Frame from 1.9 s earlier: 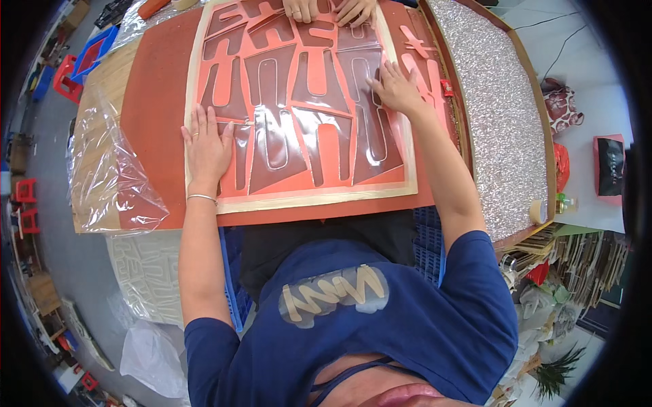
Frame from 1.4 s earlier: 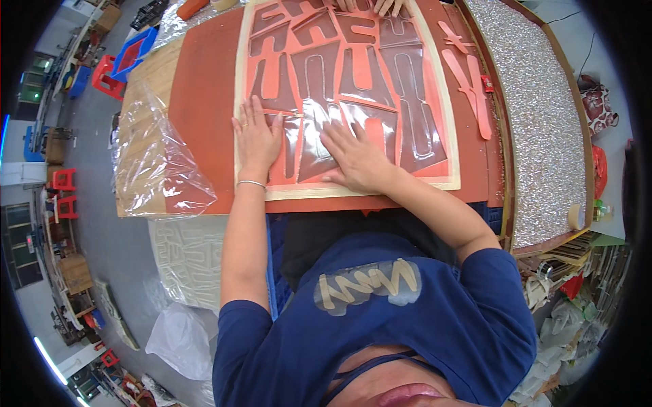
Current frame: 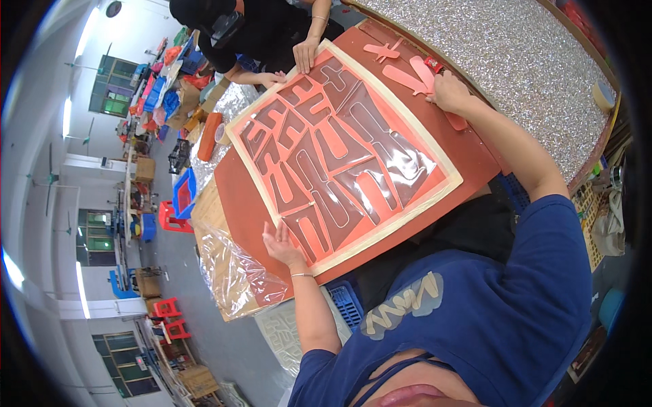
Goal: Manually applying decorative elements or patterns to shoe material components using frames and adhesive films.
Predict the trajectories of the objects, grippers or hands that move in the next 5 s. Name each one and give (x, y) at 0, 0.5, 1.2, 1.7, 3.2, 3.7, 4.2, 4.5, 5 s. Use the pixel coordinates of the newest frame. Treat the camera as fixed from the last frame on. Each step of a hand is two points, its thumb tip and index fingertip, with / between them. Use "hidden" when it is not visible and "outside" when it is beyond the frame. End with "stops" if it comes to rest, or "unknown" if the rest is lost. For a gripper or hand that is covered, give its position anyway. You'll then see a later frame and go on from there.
long pink masking strip: (418, 86) (418, 86) (418, 86) (424, 88) (378, 141) stops
left hand: (267, 234)/(266, 223) (332, 240)/(320, 231) (338, 236)/(327, 227) (334, 238)/(328, 231) (401, 165)/(409, 179) stops
right hand: (428, 100)/(440, 85) (443, 74)/(447, 67) (485, 49)/(486, 45) (402, 86)/(406, 68) (358, 104)/(362, 104) (359, 103)/(364, 103) (358, 105)/(364, 104) (356, 106)/(362, 105) (364, 115)/(365, 109)

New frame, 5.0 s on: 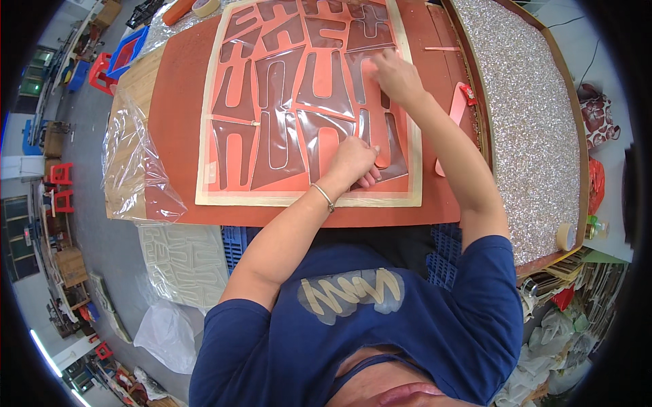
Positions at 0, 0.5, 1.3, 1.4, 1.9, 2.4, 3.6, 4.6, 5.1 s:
long pink masking strip: (455, 114) (455, 114) (451, 128) (452, 130) (431, 138) (302, 130) (271, 115) (279, 115) (272, 116)
left hand: (376, 147)/(374, 165) (376, 143)/(372, 163) (392, 181)/(389, 173) (391, 180)/(387, 171) (432, 175)/(414, 133) (316, 185)/(324, 197) (277, 158)/(281, 175) (281, 157)/(290, 171) (278, 156)/(288, 168)
right hand: (374, 75)/(379, 71) (388, 152)/(382, 137) (451, 95)/(459, 79) (451, 97)/(460, 79) (466, 99)/(459, 93) (333, 65)/(331, 66) (288, 54)/(289, 55) (287, 60)/(287, 57) (294, 121)/(278, 109)

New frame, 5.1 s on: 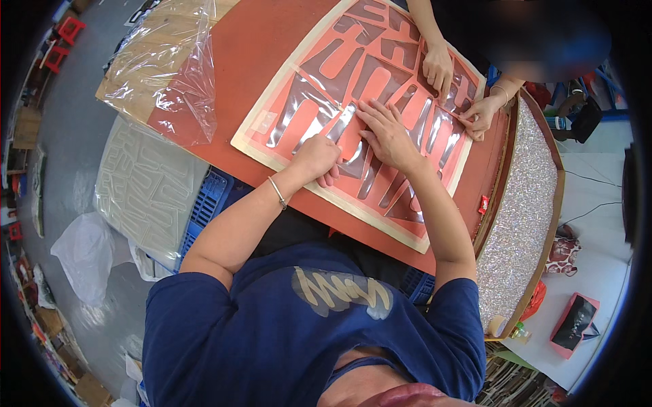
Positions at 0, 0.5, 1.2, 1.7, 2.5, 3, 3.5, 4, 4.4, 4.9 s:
tape-edged adhesive film with pink stencil pattern: (367, 112) (367, 112) (367, 112) (367, 112) (377, 107) (392, 112) (539, 225) (511, 228) (510, 235) (511, 234)
long pink masking strip: (436, 155) (436, 155) (436, 155) (436, 155) (436, 155) (435, 172) (504, 227) (532, 254) (526, 268) (530, 269)
long pink masking strip: (361, 114) (362, 106) (365, 105) (365, 105) (365, 105) (360, 96) (469, 187) (511, 238) (515, 251) (508, 243)
roll of masking tape: (496, 326) (496, 326) (496, 326) (496, 326) (496, 326) (496, 326) (496, 326) (496, 326) (499, 321) (506, 279)
left hand: (337, 149)/(338, 164) (346, 151)/(335, 167) (317, 164)/(322, 141) (246, 129)/(239, 110) (241, 117)/(249, 111) (245, 111)/(246, 92) (541, 359)/(575, 347) (473, 270)/(487, 251) (470, 270)/(481, 254) (469, 273)/(479, 255)
right hand: (368, 129)/(362, 109) (351, 135)/(348, 121) (321, 142)/(330, 118) (396, 164)/(417, 142) (491, 233)/(506, 226) (487, 292)/(489, 296) (486, 310)/(506, 299) (504, 293)/(500, 291) (497, 308)/(507, 315) (495, 276)/(503, 268)

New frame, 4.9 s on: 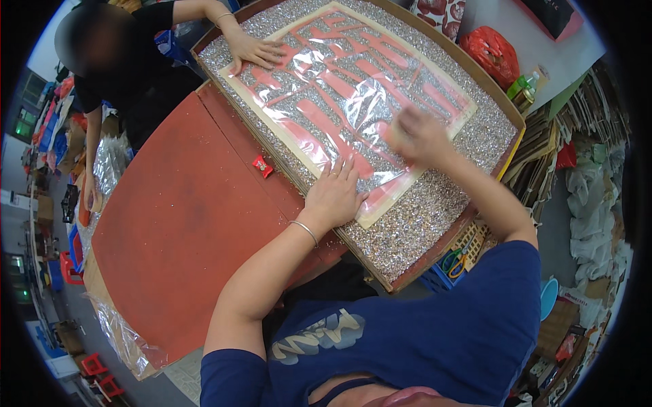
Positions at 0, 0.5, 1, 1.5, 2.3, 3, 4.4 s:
roll of masking tape: (403, 132) (418, 78) (386, 47) (362, 46) (294, 77) (334, 110) (416, 96)
right hand: (398, 145)/(393, 126) (409, 88)/(410, 70) (380, 58)/(378, 40) (353, 59)/(357, 40) (295, 93)/(289, 66) (339, 115)/(329, 97) (407, 109)/(408, 85)

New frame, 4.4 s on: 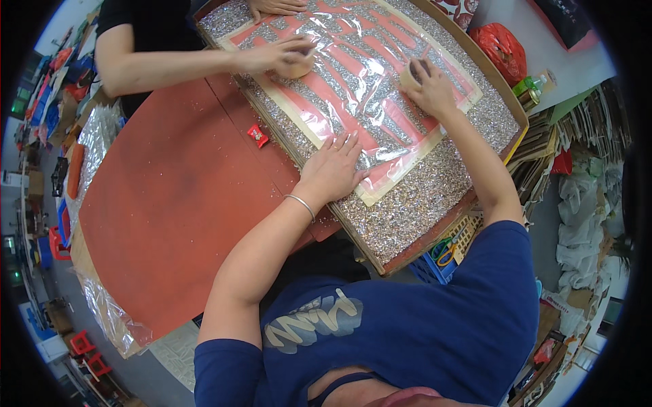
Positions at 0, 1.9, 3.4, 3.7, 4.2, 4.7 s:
roll of masking tape: (418, 76) (288, 72) (303, 80) (443, 68) (458, 76) (410, 39)
left hand: (368, 174)/(359, 142) (332, 150)/(325, 136) (354, 164)/(340, 138) stops
right hand: (407, 89)/(409, 65) (291, 83)/(280, 62) (308, 79)/(308, 65) (424, 73)/(430, 59) (439, 78)/(453, 64) (393, 45)/(403, 29)

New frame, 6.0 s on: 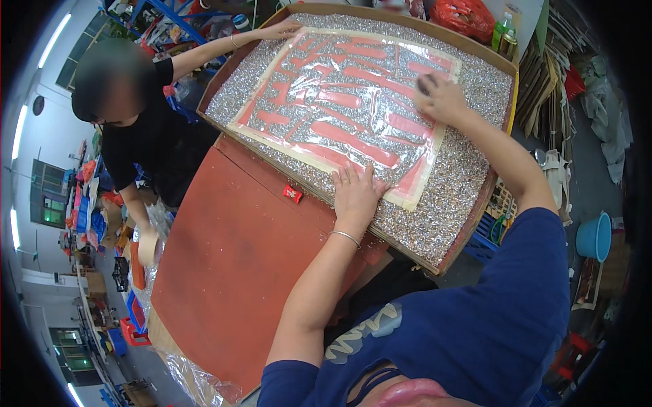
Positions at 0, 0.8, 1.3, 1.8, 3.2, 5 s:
tape-edged adhesive film with pink stencil pattern: (348, 104) (341, 101) (351, 89) (358, 43) (212, 300) (239, 284)
long pink masking strip: (397, 61) (397, 61) (398, 47) outside (227, 315) (263, 269)
long pink masking strip: (354, 143) (349, 145) (352, 140) (371, 136) (222, 312) (244, 305)
roll of masking tape: (430, 89) (488, 97) (488, 97) (488, 97) (488, 97) hidden
left hand: (386, 184)/(366, 164) (382, 183)/(363, 164) (382, 179)/(363, 160) (380, 172)/(356, 154) (200, 349)/(200, 317) (272, 365)/(271, 355)
right hand: (427, 106)/(425, 81) (421, 65)/(435, 50) (448, 52)/(456, 47) outside (230, 366)/(221, 366) (271, 331)/(265, 324)

